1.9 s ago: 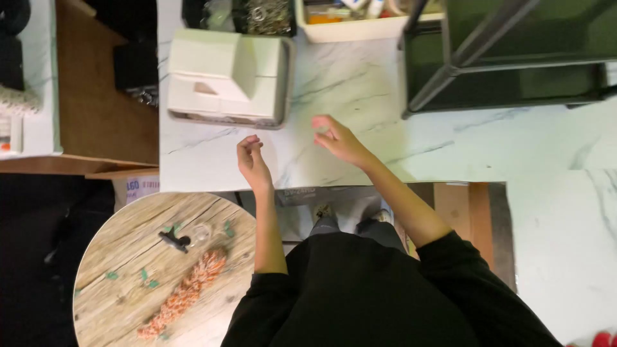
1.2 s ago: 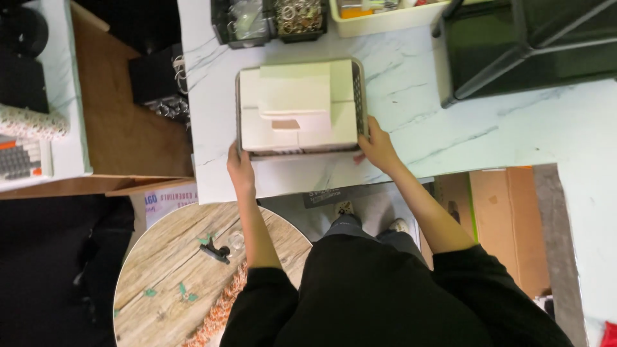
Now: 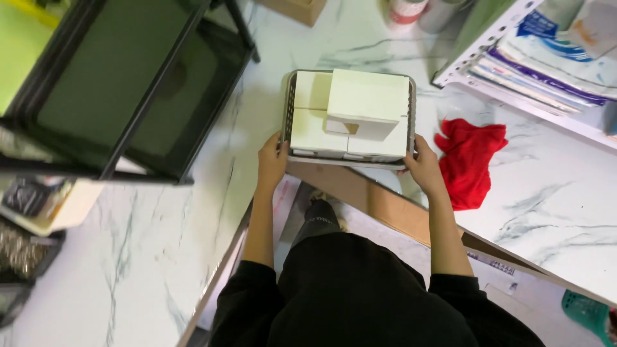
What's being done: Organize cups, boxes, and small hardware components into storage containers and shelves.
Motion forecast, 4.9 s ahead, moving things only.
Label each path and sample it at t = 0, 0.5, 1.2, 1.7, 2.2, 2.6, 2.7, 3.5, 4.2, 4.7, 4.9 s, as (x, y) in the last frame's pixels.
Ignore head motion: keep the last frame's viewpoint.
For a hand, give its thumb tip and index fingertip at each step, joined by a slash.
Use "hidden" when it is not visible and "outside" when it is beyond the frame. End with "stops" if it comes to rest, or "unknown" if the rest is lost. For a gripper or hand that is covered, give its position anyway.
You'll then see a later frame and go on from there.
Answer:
gray perforated plastic basket: (349, 120) (368, 75) stops
white cardboard mug box: (366, 103) (385, 55) outside outside outside outside outside outside outside outside outside
white cardboard mug box: (313, 91) (340, 40) (348, 9) stops
white cardboard mug box: (314, 133) (333, 80) (335, 87) stops
left hand: (286, 141)/(283, 129) (300, 84)/(301, 72) (365, 71)/outside (366, 61)/outside (366, 63)/outside (365, 67)/outside (364, 69)/outside outside (332, 0)/outside (345, 2)/outside (347, 4)/outside
right hand: (403, 150)/(407, 134) (422, 103)/(435, 88) (388, 62)/(380, 16) (381, 56)/(375, 11) (377, 54)/(371, 15) (384, 67)/(368, 21) (387, 61)/(374, 17) outside outside (392, 8)/outside (393, 5)/outside

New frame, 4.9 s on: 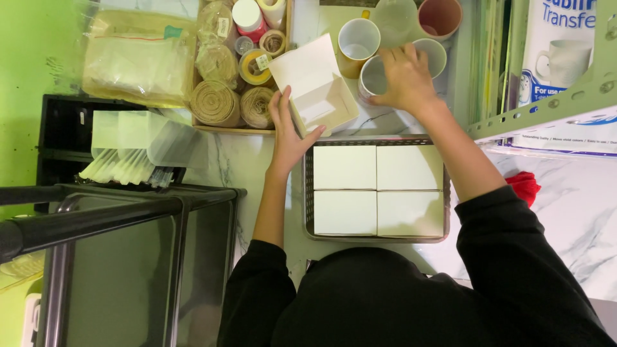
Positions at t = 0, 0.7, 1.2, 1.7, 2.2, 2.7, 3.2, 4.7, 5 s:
white cardboard mug box: (322, 100) (313, 103) (318, 104) (327, 103) (329, 101) (333, 105) (331, 109) stops
red and white patterned mug: (378, 79) (325, 100) (328, 96) (324, 107) (329, 107) (329, 107) hidden hidden hidden
left hand: (324, 127)/(287, 87) (323, 131)/(281, 88) (307, 121)/(288, 99) (326, 138)/(301, 93) (321, 120)/(310, 91) (318, 117)/(296, 98) (316, 137)/(310, 115) (321, 137)/(320, 123) (322, 138)/(320, 124)
right hand: (371, 101)/(381, 52) (329, 122)/(330, 62) (330, 116)/(335, 62) (322, 132)/(319, 89) (355, 71)/(357, 57) (348, 89)/(359, 68) (353, 118)/(347, 109) (361, 116)/(360, 109) (358, 120)/(354, 110)

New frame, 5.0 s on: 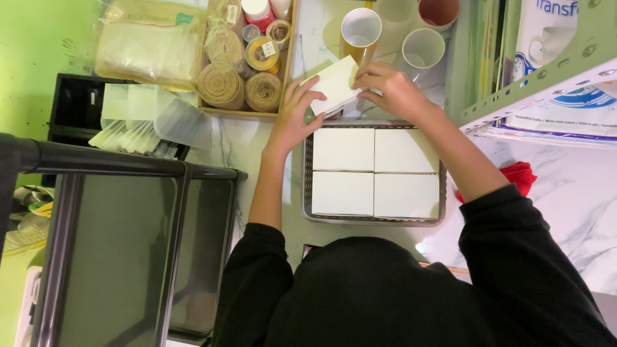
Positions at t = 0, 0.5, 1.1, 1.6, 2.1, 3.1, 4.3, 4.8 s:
white cardboard mug box: (332, 88) (333, 87) (339, 85) (330, 59) (336, 22) outside hidden (325, 8)
white cardboard mug box: (343, 149) (343, 149) (343, 149) (343, 149) (343, 149) (343, 149) (345, 136) (331, 80)
yellow mug with white interior: (360, 35) (360, 35) (360, 35) (360, 43) (377, 75) (363, 59) (369, 51) (369, 51)
left hand: (323, 117)/(322, 102) (329, 118)/(323, 107) (343, 112)/(329, 102) (330, 90)/(315, 80) (329, 52)/(323, 35) (328, 14)/outside (339, 156)/(326, 120) (328, 109)/(309, 64)
right hand: (359, 98)/(355, 88) (362, 98)/(361, 93) (373, 87)/(362, 79) (361, 65)/(346, 25) (387, 82)/(367, 53) (372, 76)/(349, 36) (363, 163)/(358, 120) (346, 104)/(340, 65)

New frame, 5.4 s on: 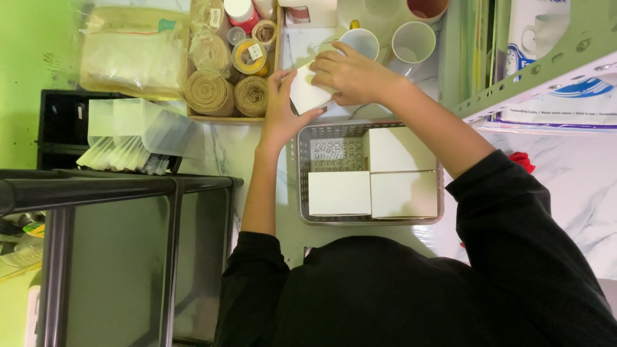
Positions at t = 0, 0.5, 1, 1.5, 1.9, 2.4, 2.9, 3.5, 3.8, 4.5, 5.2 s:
yellow mug with white interior: (359, 46) (359, 46) (359, 46) (359, 46) (359, 46) (359, 46) (359, 46) (359, 46) (354, 50) (353, 51) (316, 76)
left hand: (320, 113)/(295, 70) (320, 108)/(296, 67) (312, 111)/(299, 78) (316, 114)/(301, 81) (318, 112)/(299, 79) (312, 111)/(285, 68) (313, 114)/(274, 66) (306, 110)/(264, 68) (308, 112)/(265, 71) (310, 113)/(283, 80) (308, 116)/(281, 80)
right hand: (336, 97)/(314, 81) (328, 93)/(305, 74) (327, 99)/(302, 79) (322, 97)/(315, 81) (327, 88)/(319, 78) (332, 26)/(333, 15) (356, 76)/(333, 42) (340, 83)/(327, 68) (367, 52)/(358, 44) (361, 80)/(345, 30) (326, 94)/(312, 38)

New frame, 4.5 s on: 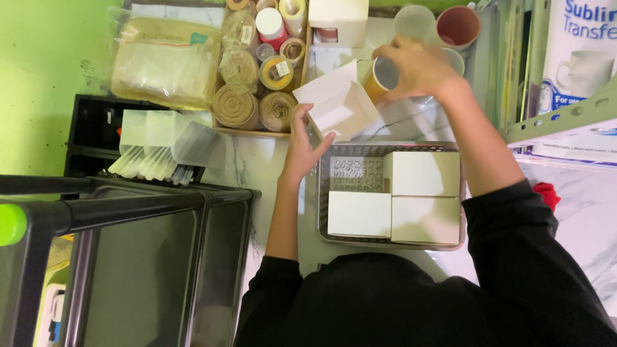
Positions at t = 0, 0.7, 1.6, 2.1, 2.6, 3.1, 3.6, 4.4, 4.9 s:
white cardboard mug box: (340, 110) (336, 110) (340, 106) (343, 107) (346, 110) (348, 110) (347, 113) (341, 74) (338, 53)
yellow mug with white interior: (382, 79) (348, 105) (338, 114) (343, 111) hidden hidden hidden hidden hidden
left hand: (334, 135)/(310, 103) (333, 138)/(308, 102) (342, 138)/(309, 92) (338, 130)/(329, 106) (337, 134)/(325, 127) (339, 137)/(338, 128) (343, 141)/(340, 136) (326, 91)/(333, 85) (315, 68)/(321, 47)
right hand: (387, 107)/(375, 58) (356, 123)/(346, 68) (339, 129)/(336, 92) (369, 102)/(367, 99) (367, 127)/(356, 105) (370, 122)/(361, 108) (379, 125)/(361, 114) (381, 90)/(353, 74) (371, 73)/(345, 52)

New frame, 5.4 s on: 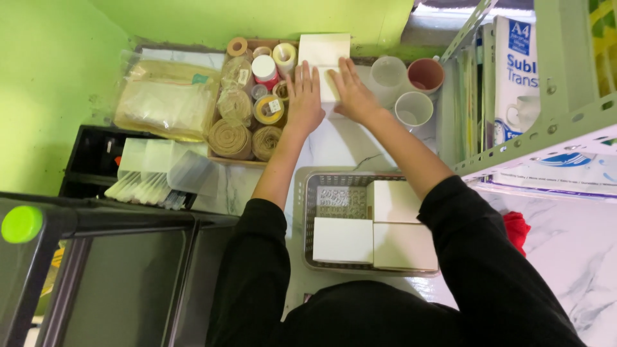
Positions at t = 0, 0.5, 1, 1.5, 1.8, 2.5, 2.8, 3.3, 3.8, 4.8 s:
white cardboard mug box: (343, 240) (343, 240) (343, 240) (343, 240) (343, 240) (343, 240) (343, 240) (341, 234) (350, 152) (350, 139)
left hand: (313, 106)/(313, 66) (324, 102)/(310, 60) (327, 112)/(300, 67) (326, 103)/(302, 56) (326, 103)/(301, 56) (320, 118)/(302, 72) (341, 205)/(341, 158) (332, 260)/(342, 212) (345, 185)/(340, 141) (348, 163)/(348, 128)
right hand: (334, 110)/(330, 75) (338, 111)/(340, 57) (328, 117)/(346, 61) (328, 107)/(347, 52) (328, 106)/(347, 51) (338, 117)/(345, 70) (353, 188)/(345, 163) (362, 268)/(341, 221) (373, 189)/(355, 148) (366, 160)/(357, 131)

